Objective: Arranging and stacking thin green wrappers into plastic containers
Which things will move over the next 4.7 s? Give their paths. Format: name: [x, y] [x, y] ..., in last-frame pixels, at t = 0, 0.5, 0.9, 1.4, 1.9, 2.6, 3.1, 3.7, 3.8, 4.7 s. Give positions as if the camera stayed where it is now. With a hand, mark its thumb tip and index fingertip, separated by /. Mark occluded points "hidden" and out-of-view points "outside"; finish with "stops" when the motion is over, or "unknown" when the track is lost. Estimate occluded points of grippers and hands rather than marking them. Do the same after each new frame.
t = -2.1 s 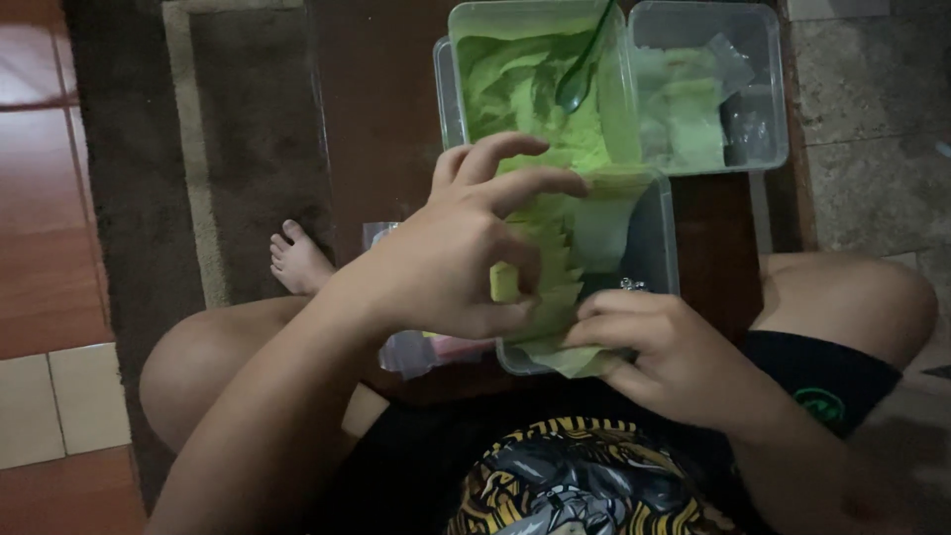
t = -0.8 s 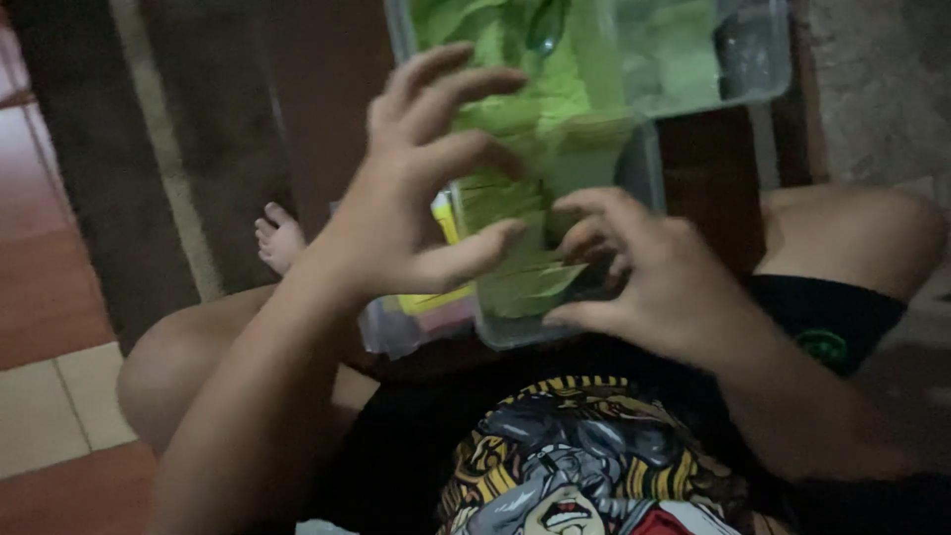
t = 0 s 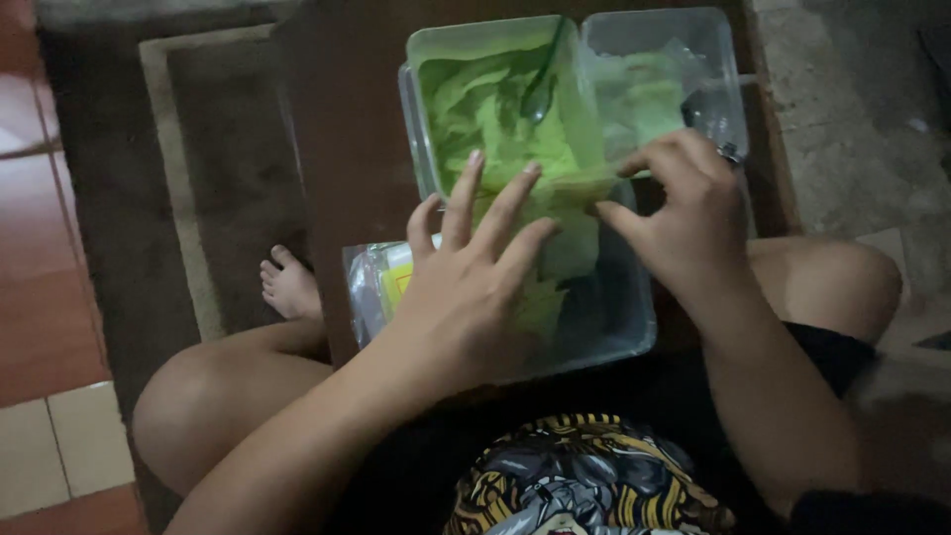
small green-tinted plastic sachet: [572, 220] [568, 223] [567, 217] [579, 208] [632, 216] [512, 120] [396, 115] [424, 99] [441, 109] [458, 114]
left hand: [529, 350]/[552, 227] [559, 338]/[564, 199] [527, 271]/[518, 174] [522, 255]/[522, 174] [541, 245]/[541, 176] [488, 125]/[453, 58] [447, 111]/[468, 110] [461, 114]/[433, 81] [481, 131]/[439, 59] [476, 142]/[450, 65]
right hand: [601, 199]/[629, 178] [601, 208]/[620, 177] [613, 180]/[609, 136] [638, 188]/[648, 128] [684, 207]/[730, 116] [490, 211]/[501, 53] [452, 188]/[427, 124] [481, 128]/[478, 111] [459, 127]/[463, 122] [464, 145]/[471, 64]

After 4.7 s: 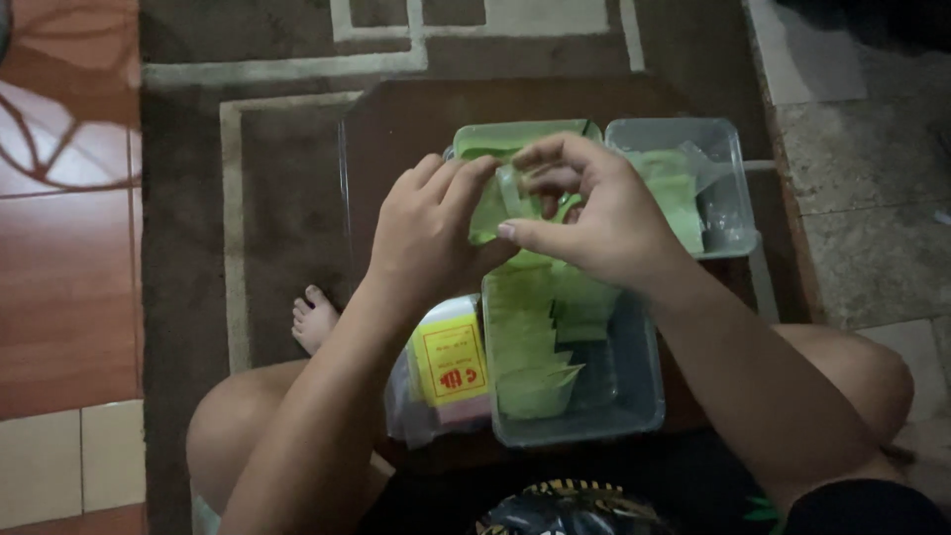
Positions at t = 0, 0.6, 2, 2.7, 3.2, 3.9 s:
green plastic spoon: [584, 129] [572, 170] [560, 171] [578, 148] [528, 159] [582, 157]
small green-tinted plastic sachet: [501, 202] [475, 177] [456, 184] [482, 183] [493, 187] [492, 189]
left hand: [514, 224]/[499, 164] [505, 194]/[469, 134] [491, 201]/[459, 140] [509, 204]/[483, 144] [520, 212]/[495, 150] [515, 218]/[492, 150]
right hand: [505, 231]/[517, 165] [589, 134]/[598, 106] [600, 146]/[586, 143] [606, 137]/[603, 148] [549, 162]/[550, 148] [613, 142]/[608, 147]

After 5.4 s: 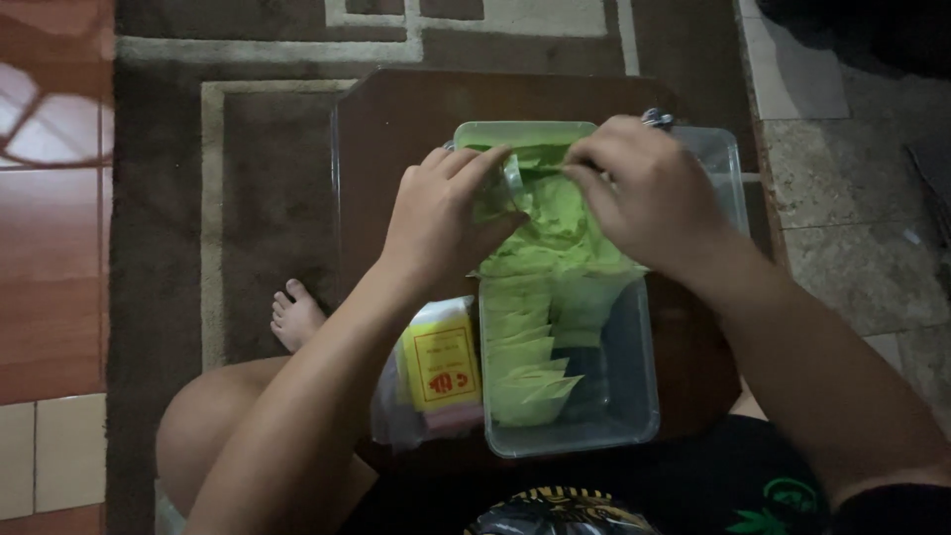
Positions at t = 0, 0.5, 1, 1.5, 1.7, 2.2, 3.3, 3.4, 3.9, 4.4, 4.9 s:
green plastic spoon: [547, 168] [569, 178] [548, 168] [567, 177] [586, 168] [551, 162] [546, 159] [556, 153] [572, 161] [545, 161] [587, 217]
small green-tinted plastic sachet: [501, 187] [498, 185] [501, 185] [504, 187] [501, 188] [498, 188] [500, 185] [493, 182] [495, 186] [498, 183] [470, 166]
left hand: [515, 222]/[510, 152] [507, 220]/[503, 147] [517, 220]/[510, 150] [510, 219]/[506, 148] [507, 217]/[502, 149] [520, 219]/[504, 148] [511, 221]/[505, 150] [509, 217]/[499, 146] [504, 222]/[501, 146] [512, 218]/[506, 145] [513, 193]/[488, 113]
right hand: [571, 168]/[568, 163] [588, 190]/[587, 186] [576, 171]/[574, 167] [591, 184]/[583, 185] [620, 167]/[619, 161] [583, 157]/[588, 156] [582, 158]/[579, 156] [602, 145]/[604, 144] [613, 166]/[612, 161] [590, 150]/[588, 148] [602, 212]/[613, 209]

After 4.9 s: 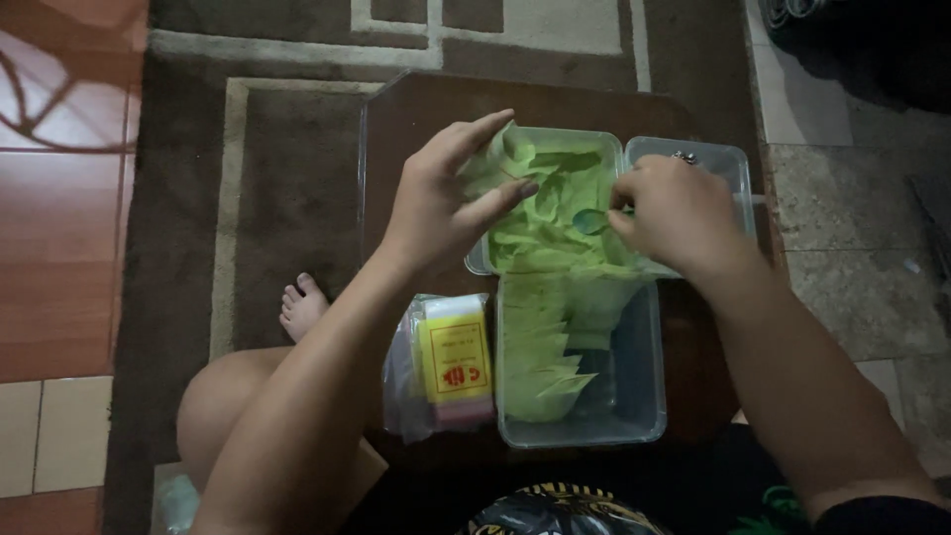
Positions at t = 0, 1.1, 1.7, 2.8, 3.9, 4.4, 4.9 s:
small green-tinted plastic sachet: [492, 163] [596, 257] [640, 434] [560, 434] [558, 422] [556, 416] [555, 410]
small green-tinted plastic sachet: hidden hidden hidden hidden [613, 300] [610, 295] [639, 301]
left hand: [531, 191]/[512, 114] [539, 265]/[551, 221] [538, 407]/[524, 372] [528, 384]/[541, 355] [537, 423]/[547, 341] [572, 387]/[566, 376] [570, 438]/[571, 372]
right hand: [612, 216]/[623, 213] [566, 264]/[565, 238] [625, 434]/[615, 426] [568, 449]/[549, 433] [577, 412]/[571, 396] [638, 283]/[646, 263] [663, 305]/[671, 295]

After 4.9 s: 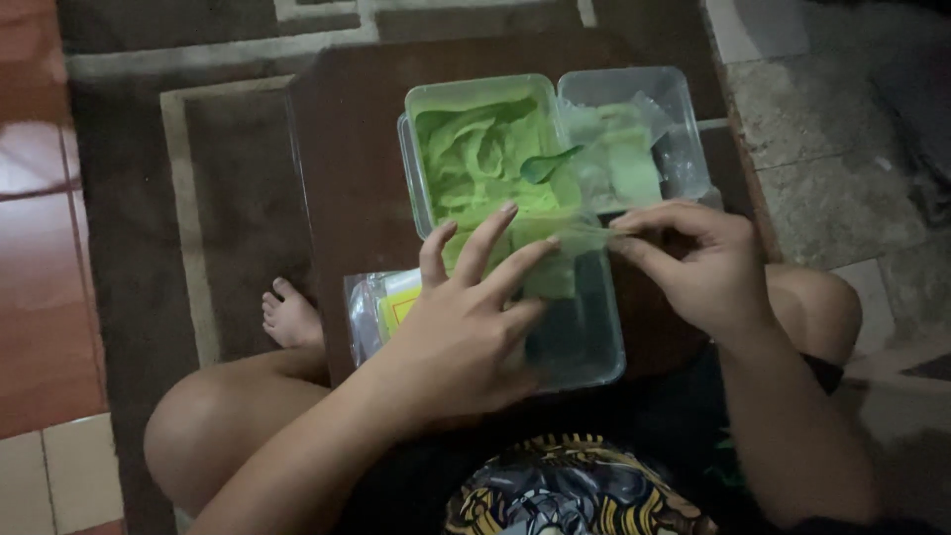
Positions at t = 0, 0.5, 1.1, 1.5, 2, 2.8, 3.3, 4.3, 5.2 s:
small green-tinted plastic sachet: [582, 241] [559, 272] [510, 234] [511, 237] [544, 244] [533, 217] [484, 184] [462, 169] [466, 158]
left hand: [537, 386]/[528, 322] [539, 260]/[545, 212] [482, 233]/[467, 187] [481, 236]/[467, 187] [519, 252]/[497, 214] [551, 268]/[501, 169] [514, 210]/[476, 146] [495, 173]/[454, 110] [499, 175]/[462, 113]
right hand: [609, 241]/[615, 230] [588, 270]/[596, 257] [590, 283]/[594, 246] [597, 280]/[599, 244] [550, 271]/[574, 226] [517, 259]/[518, 210] [530, 247]/[531, 173] [497, 174]/[496, 172] [496, 165]/[514, 122]

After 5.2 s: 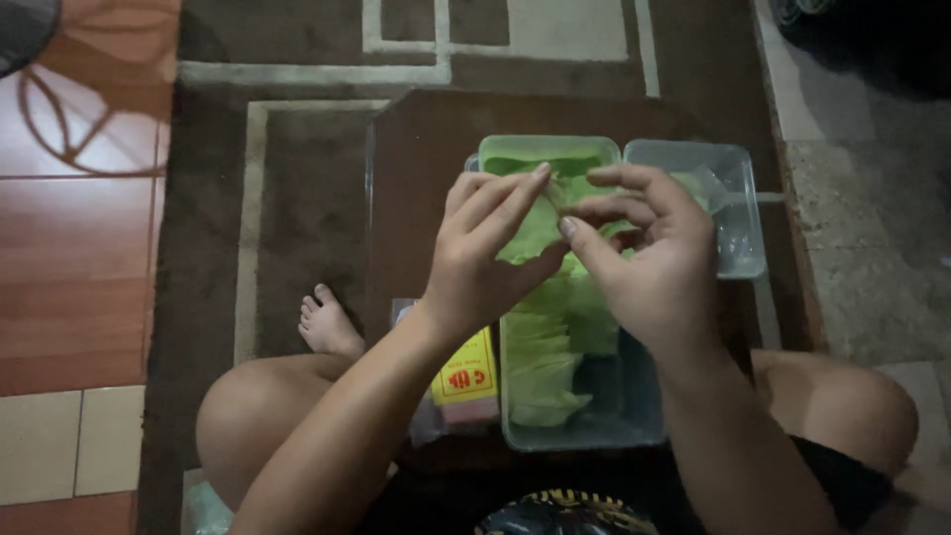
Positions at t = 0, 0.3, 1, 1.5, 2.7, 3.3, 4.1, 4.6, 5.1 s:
green plastic spoon: hidden hidden hidden hidden hidden [588, 214] [593, 164] stops
small green-tinted plastic sachet: [541, 213] [544, 216] [554, 214] [548, 228] [490, 159] [472, 149] [510, 193] [497, 182] [504, 188]
left hand: [565, 230]/[544, 172] [574, 236]/[539, 163] [575, 248]/[568, 212] [570, 247]/[533, 232] [528, 193]/[500, 130] [507, 189]/[470, 113] [535, 219]/[521, 152] [519, 209]/[499, 142] [523, 217]/[508, 150]
right hand: [565, 221]/[589, 184] [561, 218]/[590, 183] [565, 231]/[597, 190] [568, 221]/[580, 196] [550, 237]/[557, 164] [598, 206]/[610, 194] [625, 154]/[611, 156] [626, 156]/[627, 154] [624, 154]/[624, 153]

